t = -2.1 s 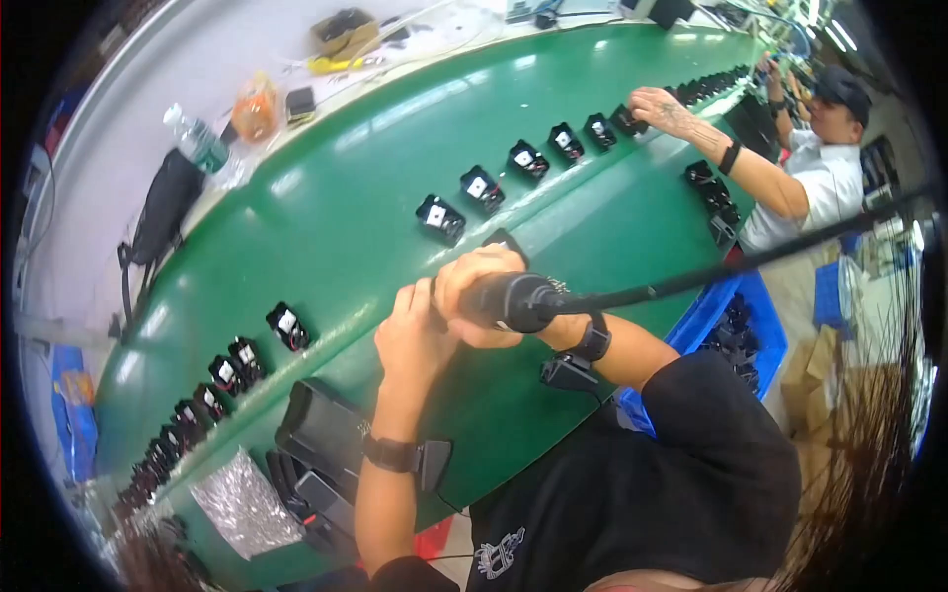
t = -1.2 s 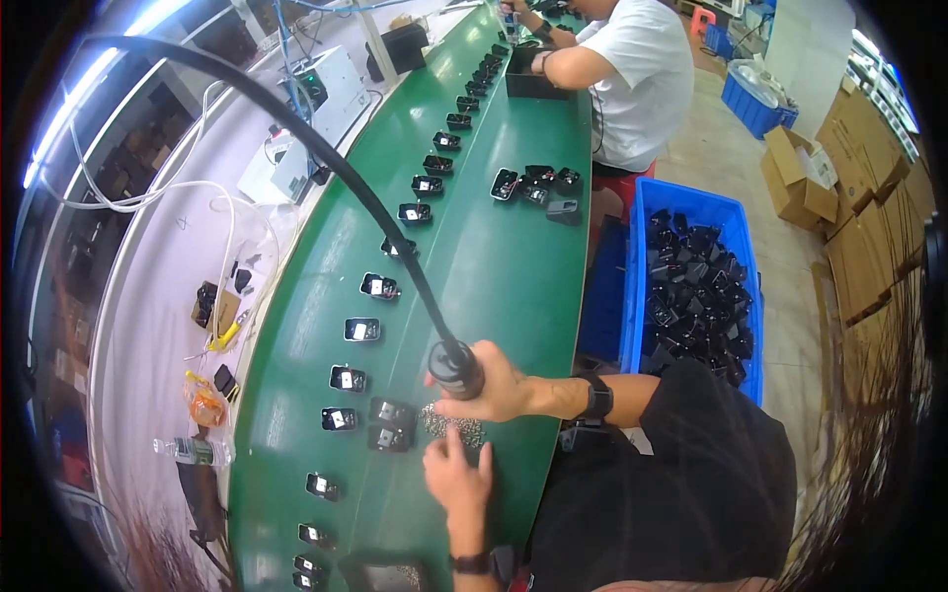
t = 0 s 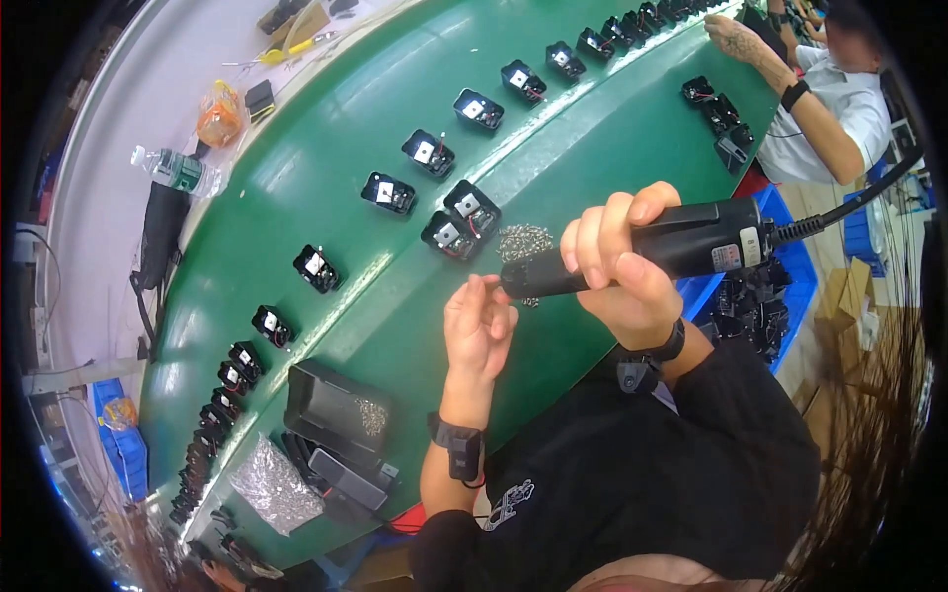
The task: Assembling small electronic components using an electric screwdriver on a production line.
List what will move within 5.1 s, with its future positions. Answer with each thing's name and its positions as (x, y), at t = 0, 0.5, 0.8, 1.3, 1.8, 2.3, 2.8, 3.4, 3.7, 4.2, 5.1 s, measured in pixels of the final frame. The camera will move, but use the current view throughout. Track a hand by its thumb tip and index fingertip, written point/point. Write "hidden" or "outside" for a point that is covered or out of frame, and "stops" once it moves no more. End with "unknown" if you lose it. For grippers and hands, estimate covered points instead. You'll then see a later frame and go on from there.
black electric screwdriver: (652, 247) (549, 187) (540, 181) (524, 215) (633, 205) (655, 181) (650, 181) (650, 184) (675, 254) (665, 244) (573, 165)
black plastic component housing: (447, 237) (451, 237) (455, 240) (456, 240) (421, 263) (281, 312) (274, 321) stops
left hand: (462, 280)/(490, 280) (484, 258)/(427, 214) (482, 253)/(433, 212) (479, 247)/(438, 209) (429, 286)/(403, 240) (293, 332)/(252, 284) (523, 308)/(516, 298) (521, 295)/(514, 296) (504, 283)/(494, 277) (473, 278)/(492, 284) (481, 238)/(428, 187)
right hand: (632, 265)/(643, 212) (487, 204)/(502, 162) (471, 207)/(485, 168) (461, 252)/(472, 227) (578, 222)/(595, 176) (608, 193)/(615, 168) (602, 202)/(611, 171) (601, 211)/(609, 180) (617, 284)/(634, 231) (634, 274)/(646, 216) (511, 178)/(523, 143)

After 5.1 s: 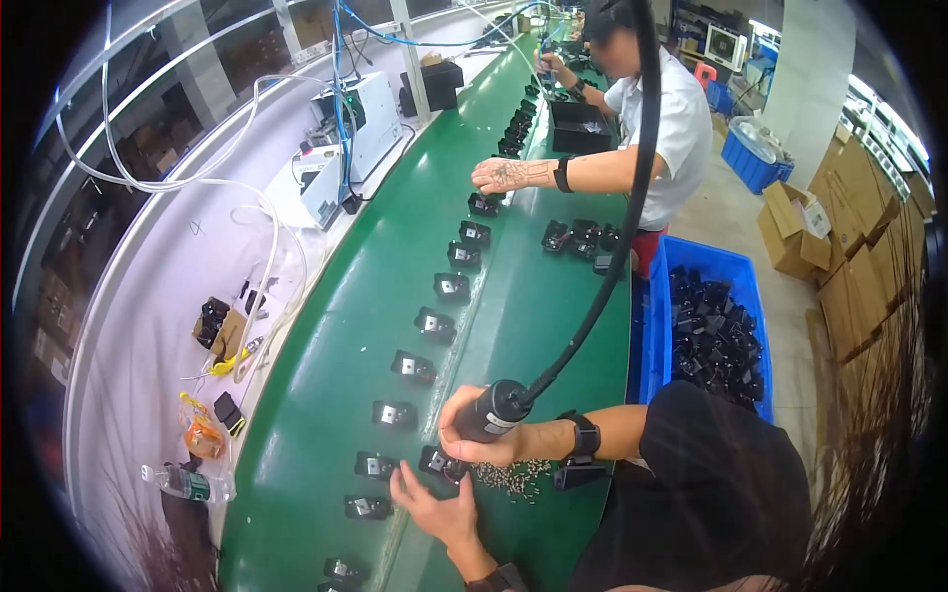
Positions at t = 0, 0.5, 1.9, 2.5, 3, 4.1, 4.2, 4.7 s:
black electric screwdriver: (486, 416) (493, 416) (472, 436) (448, 441) (470, 413) (504, 376) (517, 375) (523, 376)
black plastic component housing: (441, 463) (427, 452) (449, 459) (417, 487) (393, 507) (343, 559) stops
black plastic component housing: (376, 466) (376, 466) (376, 466) (376, 466) (376, 466) (376, 466) (368, 493) (445, 498)
left hand: (461, 475)/(400, 463) (446, 472)/(425, 460) (473, 468)/(424, 452) (466, 461)/(429, 456) (425, 507)/(380, 489) (386, 501)/(325, 488) (392, 489)/(333, 479) (465, 491)/(409, 485)
right hand: (451, 449)/(444, 424) (451, 448)/(444, 423) (447, 457)/(439, 430) (427, 468)/(431, 456) (469, 431)/(471, 405) (484, 411)/(476, 387) (493, 410)/(484, 386) (501, 410)/(489, 384)

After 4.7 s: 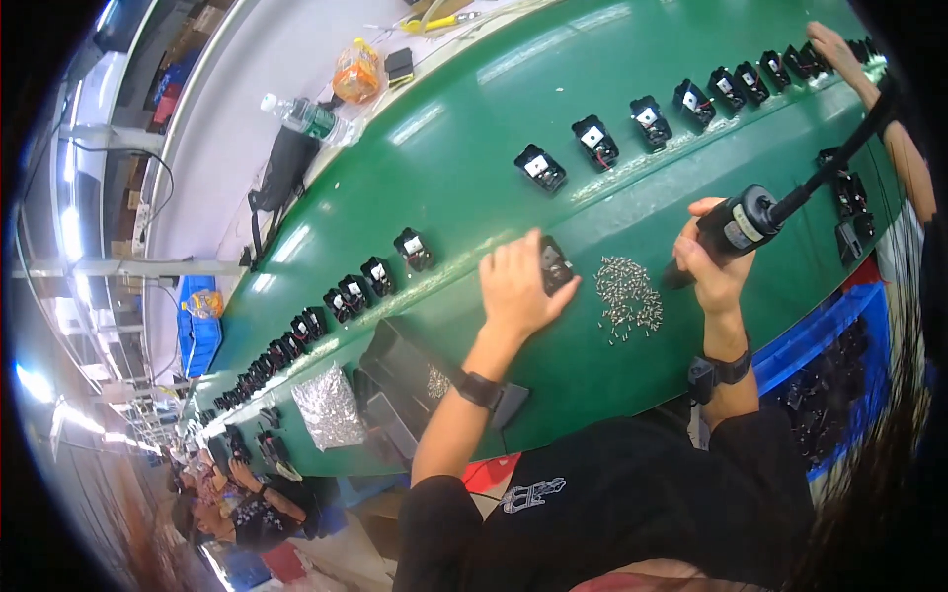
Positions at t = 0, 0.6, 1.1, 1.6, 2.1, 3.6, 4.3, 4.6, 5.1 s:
black electric screwdriver: (726, 232) (716, 208) (740, 250) (716, 321) (644, 363) (618, 346) (606, 307) (596, 299) (608, 295)
left hand: (571, 275)/(531, 227) (609, 352)/(603, 323) (602, 331)/(601, 321) (613, 319)/(605, 314) (563, 308)/(571, 306) (541, 324)/(548, 320) (552, 305)/(543, 289) stops
right hand: (679, 239)/(692, 206) (674, 228)/(683, 192) (691, 249)/(705, 219) (679, 290)/(707, 270) (635, 367)/(669, 328) (567, 331)/(594, 299) (551, 305)/(567, 272) (541, 293)/(554, 261) (550, 292)/(567, 261)

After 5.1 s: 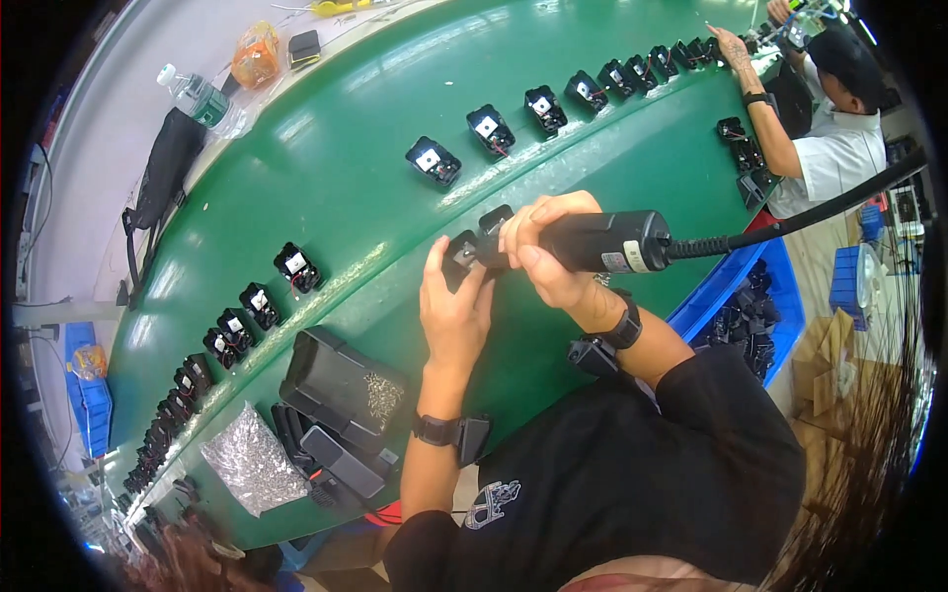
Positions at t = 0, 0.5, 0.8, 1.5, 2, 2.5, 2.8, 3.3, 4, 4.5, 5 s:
black electric screwdriver: (590, 243) (583, 282) (557, 280) (607, 240) (667, 238) (683, 242) (715, 274) (693, 270) (711, 264) (714, 247) (711, 242)
black plastic component housing: (464, 256) (479, 251) (458, 254) (305, 261) stops
left hand: (490, 281)/(482, 264) (501, 277)/(489, 260) (482, 281)/(471, 261) (380, 264)/(361, 210) (536, 270)/(535, 262) (536, 265)/(533, 261) (517, 266)/(513, 263) (494, 264)/(500, 259) (536, 256)/(536, 256) (550, 261)/(542, 263) (508, 261)/(519, 263)
right hand: (523, 251)/(541, 214) (514, 284)/(536, 277) (498, 280)/(514, 266) (592, 283)/(586, 238) (632, 266)/(631, 228) (634, 270)/(643, 221) (675, 287)/(696, 246) (638, 289)/(660, 245) (675, 288)/(689, 240) (678, 279)/(684, 232) (713, 279)/(712, 223)

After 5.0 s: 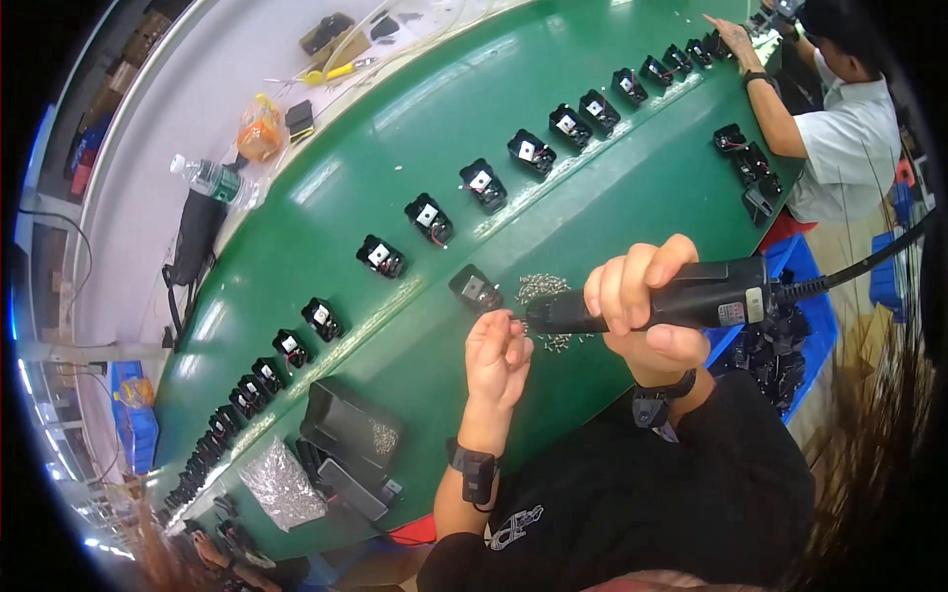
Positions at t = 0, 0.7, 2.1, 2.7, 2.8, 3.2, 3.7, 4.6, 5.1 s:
black electric screwdriver: (659, 299) (559, 284) (562, 275) (576, 280) (581, 279) (610, 287) (607, 271) (596, 264) (600, 231)
black plastic component housing: (476, 289) (476, 289) (488, 287) (499, 284) (500, 283) (499, 282) (508, 279) (513, 273) (512, 270)
left hand: (494, 315)/(504, 316) (504, 322)/(476, 309) (512, 308)/(476, 267) (523, 310)/(486, 265) (523, 309)/(487, 264) (515, 299)/(491, 275) (531, 302)/(493, 256) (532, 294)/(499, 250) (530, 282)/(499, 246)
right hand: (661, 339)/(660, 277) (538, 309)/(541, 254) (539, 300)/(540, 250) (554, 306)/(563, 260) (561, 303)/(570, 257) (597, 316)/(608, 264) (587, 306)/(595, 252) (567, 289)/(575, 258) (532, 263)/(538, 233)

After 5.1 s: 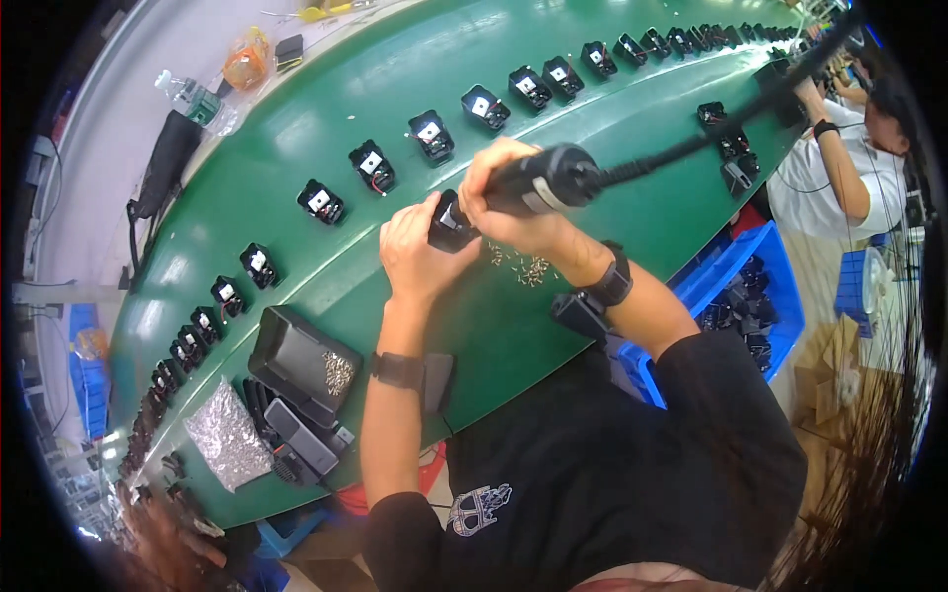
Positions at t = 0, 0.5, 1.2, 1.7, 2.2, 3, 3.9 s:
black electric screwdriver: (530, 184) (551, 249) (416, 250) (295, 205) (353, 262) (425, 260) (425, 260)
black plastic component housing: (452, 221) (284, 224) hidden hidden hidden (253, 267) (253, 267)
left hand: (473, 235)/(443, 195) (295, 240)/(263, 209) (349, 181)/(331, 141) (471, 208)/(468, 159) (458, 291)/(438, 256) (370, 274)/(336, 250) (305, 249)/(251, 208)
right hand: (465, 214)/(473, 182) (478, 289)/(475, 233) (417, 305)/(416, 261) (362, 254)/(382, 212) (366, 327)/(366, 279) (464, 378)/(446, 339) (478, 168)/(461, 151)

